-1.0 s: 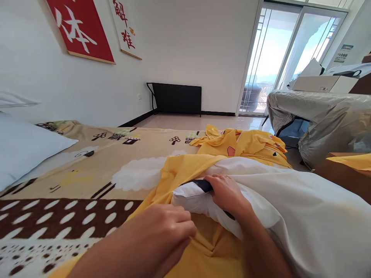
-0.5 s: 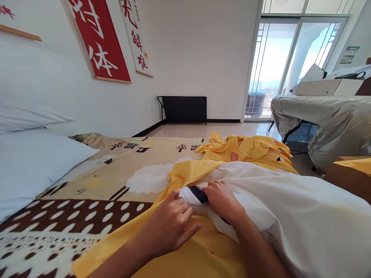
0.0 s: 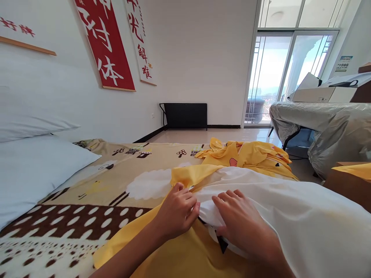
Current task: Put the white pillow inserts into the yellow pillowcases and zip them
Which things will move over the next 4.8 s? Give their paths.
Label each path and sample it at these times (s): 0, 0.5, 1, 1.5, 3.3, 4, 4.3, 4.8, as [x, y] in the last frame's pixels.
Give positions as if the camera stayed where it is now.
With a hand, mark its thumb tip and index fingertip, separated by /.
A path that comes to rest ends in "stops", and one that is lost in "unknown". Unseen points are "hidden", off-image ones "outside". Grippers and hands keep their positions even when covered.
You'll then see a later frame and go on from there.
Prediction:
white pillow insert: [293, 220] [292, 246] hidden hidden [243, 214] [253, 212] stops
yellow pillowcase: [185, 247] [178, 260] [169, 261] [146, 231] [188, 199] [189, 202] [189, 202] [193, 202]
left hand: [199, 202]/[190, 214] [206, 226]/[201, 232] [204, 229]/[202, 233] [192, 250]/[190, 252] [171, 188]/[175, 188] [168, 194]/[164, 204] [174, 190]/[173, 187] [172, 185]/[170, 184]
right hand: [218, 227]/[214, 211] [212, 210]/[211, 213] unknown

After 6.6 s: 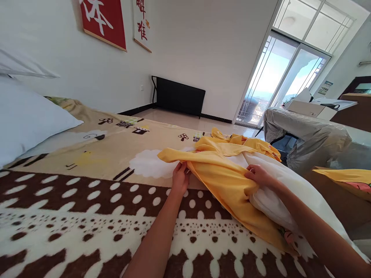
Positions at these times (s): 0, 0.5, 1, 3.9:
yellow pillowcase: [223, 183] [233, 172] [235, 172] [226, 180]
left hand: [188, 159]/[187, 160] [212, 167]/[208, 155] [219, 169]/[216, 164] [186, 156]/[186, 148]
right hand: [247, 174]/[248, 175] [223, 159]/[215, 159] [230, 166]/[226, 166] [241, 165]/[243, 170]

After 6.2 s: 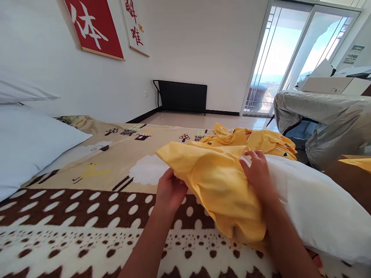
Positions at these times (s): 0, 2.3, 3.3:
yellow pillowcase: [223, 185] [233, 190] [229, 196]
left hand: [180, 167]/[176, 171] [209, 179]/[206, 183] [206, 180]/[204, 176]
right hand: [243, 159]/[243, 158] [237, 162]/[237, 166] [224, 172]/[221, 170]

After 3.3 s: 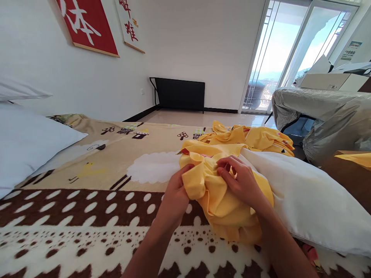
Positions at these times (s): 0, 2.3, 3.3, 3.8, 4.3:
yellow pillowcase: [226, 193] [203, 203] [199, 206] [199, 211] [198, 205]
left hand: [203, 177]/[201, 174] [146, 190]/[146, 187] [141, 198]/[151, 193] unknown
right hand: [221, 169]/[218, 168] [273, 206]/[271, 209] [219, 173]/[224, 176] [178, 174]/[169, 177] [177, 162]/[176, 163]

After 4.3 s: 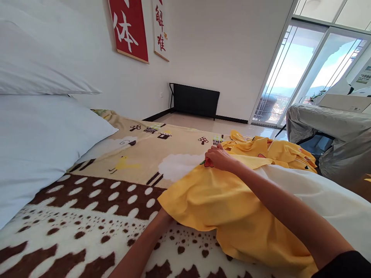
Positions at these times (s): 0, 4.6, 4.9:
yellow pillowcase: [235, 208] [247, 216] [247, 217]
right hand: [213, 163]/[210, 164] [214, 194]/[219, 196] [204, 188]/[209, 190]

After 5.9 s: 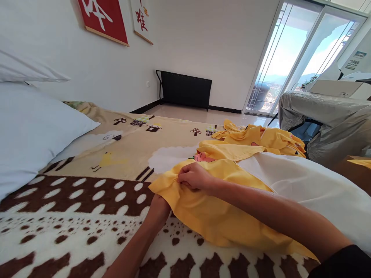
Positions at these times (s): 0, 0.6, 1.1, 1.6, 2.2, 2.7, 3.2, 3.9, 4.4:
yellow pillowcase: [229, 205] [229, 205] [233, 209] [228, 203] [227, 201] [212, 191] [216, 196] [215, 191] [214, 189]
left hand: [182, 188]/[178, 179] [157, 176]/[170, 175] [175, 182]/[174, 181] [180, 185]/[179, 180] [176, 183]/[176, 180] [156, 173]/[159, 169] [156, 175]/[155, 174] [157, 175]/[157, 173] [159, 196]/[161, 182]
right hand: [179, 182]/[183, 181] [179, 182]/[180, 183] [176, 184]/[180, 186] [213, 156]/[209, 153] [258, 191]/[274, 198] [282, 242]/[286, 244] [273, 228]/[256, 222] [245, 191]/[237, 187] [245, 192]/[240, 190]

